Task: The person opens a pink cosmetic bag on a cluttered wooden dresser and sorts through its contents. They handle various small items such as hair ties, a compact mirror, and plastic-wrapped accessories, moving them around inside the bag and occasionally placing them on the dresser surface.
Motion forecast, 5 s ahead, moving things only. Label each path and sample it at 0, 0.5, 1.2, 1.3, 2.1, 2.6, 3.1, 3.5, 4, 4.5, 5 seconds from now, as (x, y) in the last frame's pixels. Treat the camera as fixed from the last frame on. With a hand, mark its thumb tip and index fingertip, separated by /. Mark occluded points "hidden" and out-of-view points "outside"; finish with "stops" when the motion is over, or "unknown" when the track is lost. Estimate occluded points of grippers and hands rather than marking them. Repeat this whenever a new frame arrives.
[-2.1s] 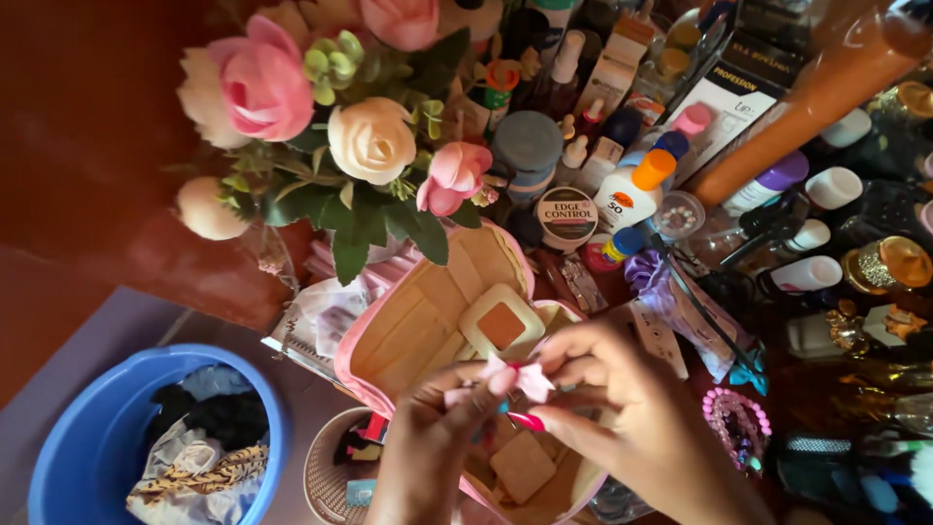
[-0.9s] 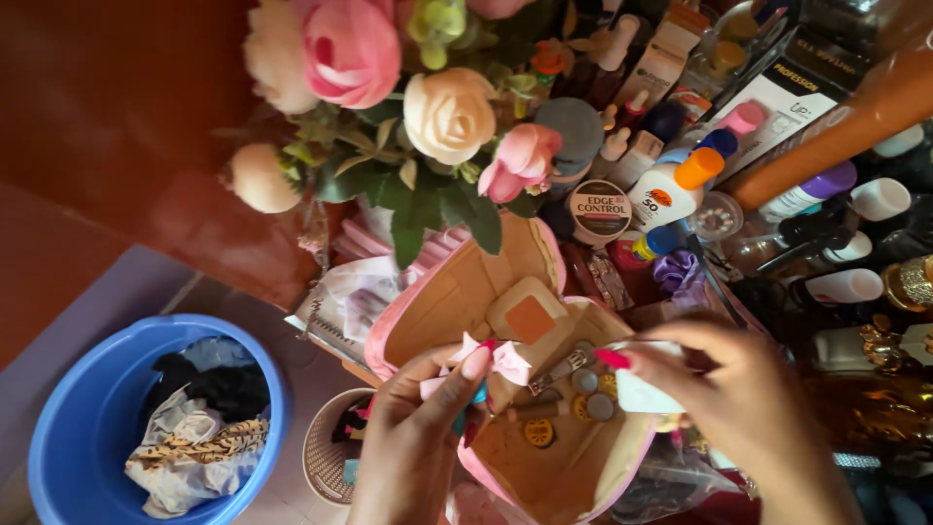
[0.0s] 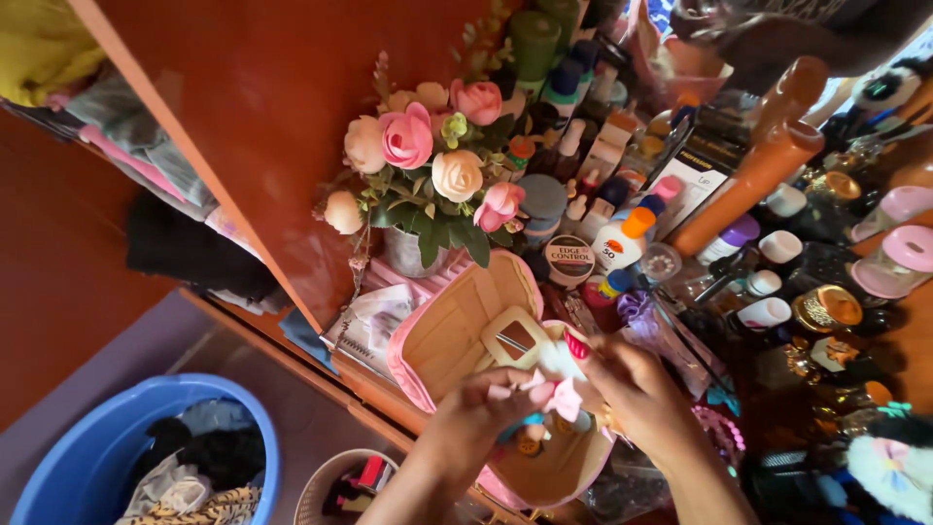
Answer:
pink ribbon bow clip: (551, 392) (458, 338) (475, 375) (478, 374) (529, 364) (518, 354) (523, 343) (559, 331) hidden hidden hidden
turquoise ribbon bow clip: (522, 426) (429, 384) (447, 414) (448, 410) (507, 403) (500, 392) (504, 385) (523, 360) hidden hidden hidden
beige ribbon bow clip: (608, 423) (690, 363) (617, 358) (632, 373) hidden hidden hidden (648, 341) (615, 351) (590, 261) (522, 279)
cream square compact mirror: (515, 338) (515, 338) (563, 370) (574, 384) (582, 389) (553, 377) (575, 351) (530, 362) stops
small white accessory card: (558, 359) (519, 338) hidden hidden (571, 362) (554, 365) hidden hidden hidden hidden hidden
left hand: (540, 389)/(547, 387) (439, 333)/(461, 333) (454, 361)/(470, 377) (455, 359)/(475, 372) (513, 361)/(525, 372) (503, 349)/(515, 351) (508, 343)/(520, 353) (532, 308)/(550, 325) (603, 324)/(600, 325) (560, 288)/(570, 286) (507, 283)/(517, 271)
right hand: (584, 362)/(574, 365) (679, 320)/(664, 328) (579, 376)/(585, 364) (596, 388)/(602, 378) (603, 369)/(605, 373) (580, 383)/(581, 350) (578, 373)/(600, 329) (710, 314)/(628, 299) (672, 330)/(635, 275) (595, 318)/(594, 305) (543, 321)/(537, 309)

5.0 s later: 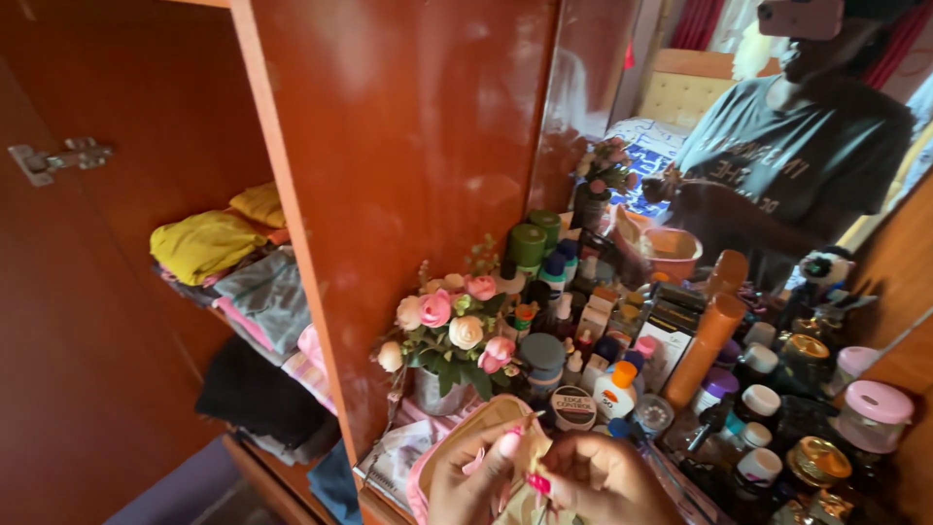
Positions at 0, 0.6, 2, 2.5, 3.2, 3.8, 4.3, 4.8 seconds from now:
turquoise ribbon bow clip: hidden hidden hidden hidden (461, 489) (451, 517) outside outside
beige ribbon bow clip: (531, 445) (498, 449) (484, 405) (478, 393) stops
left hand: (518, 448)/(528, 438) (484, 436)/(492, 438) (480, 427)/(484, 426) (495, 425)/(506, 458) (477, 437)/(480, 436) (466, 465)/(476, 462) (474, 473)/(484, 472) (482, 478)/(480, 485)
right hand: (552, 488)/(546, 476) (524, 454)/(517, 445) (508, 399)/(501, 397) (538, 384)/(523, 396) (488, 495)/(500, 462) (517, 452)/(513, 442) (507, 475)/(501, 458) (506, 462)/(497, 449)

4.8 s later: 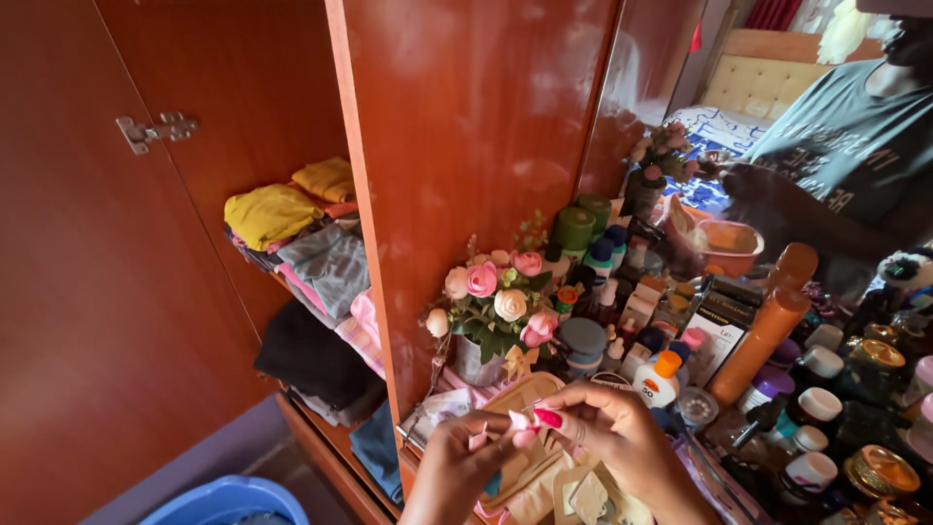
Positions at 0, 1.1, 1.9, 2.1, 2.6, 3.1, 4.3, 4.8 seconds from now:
pink ribbon bow clip: (526, 421) (534, 419) (512, 408) (531, 393) (521, 370) (499, 368) (493, 357) (493, 357)
turquoise ribbon bow clip: (493, 483) (483, 473) (473, 460) (472, 445) (473, 415) hidden (459, 428) (525, 452)
left hand: (527, 437)/(524, 444) (516, 421)/(521, 417) (509, 417)/(508, 423) (495, 389)/(500, 416) (485, 368)/(488, 381) (485, 379)/(493, 386) (444, 389)/(468, 383) (502, 411)/(510, 377)
right hand: (552, 425)/(543, 412) (547, 434)/(546, 396) (537, 423)/(532, 408) (554, 401)/(540, 389) (544, 381)/(528, 372) (527, 376)/(515, 374) (547, 420)/(533, 432) (544, 441)/(545, 431)

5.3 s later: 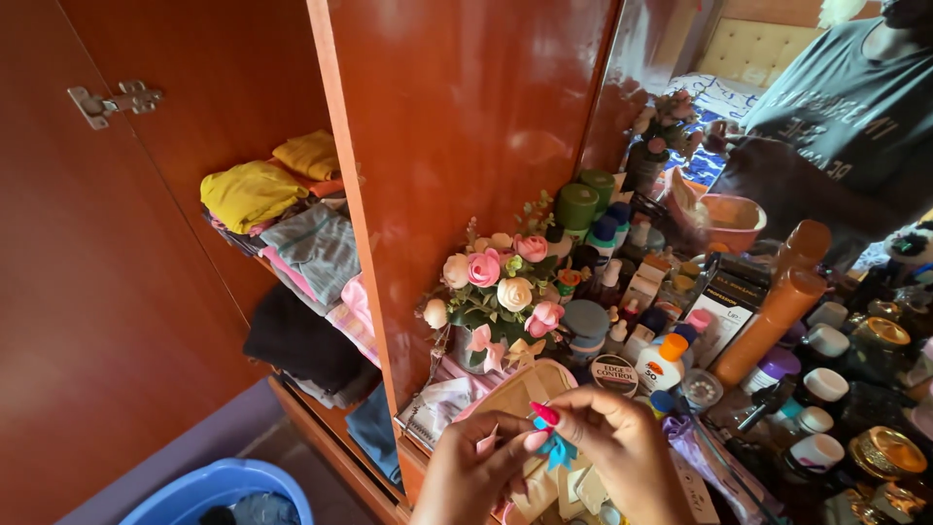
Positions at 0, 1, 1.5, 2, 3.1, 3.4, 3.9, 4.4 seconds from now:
turquoise ribbon bow clip: (554, 442) (537, 407) (563, 368) (559, 294) (520, 377) (493, 384) (479, 377) (472, 371)
left hand: (539, 440)/(537, 444) (512, 417)/(518, 412) (507, 405)/(516, 397) (482, 379)/(493, 380) (475, 371)/(480, 373) (470, 369)/(477, 373) (459, 389)/(467, 385) (456, 391)/(463, 381)
right hand: (550, 424)/(545, 416) (561, 419)/(548, 411) (598, 373)/(581, 368) (589, 297)/(582, 286) (548, 386)/(532, 394) (524, 405)/(510, 403) (503, 395)/(488, 392) (500, 385)/(488, 384)

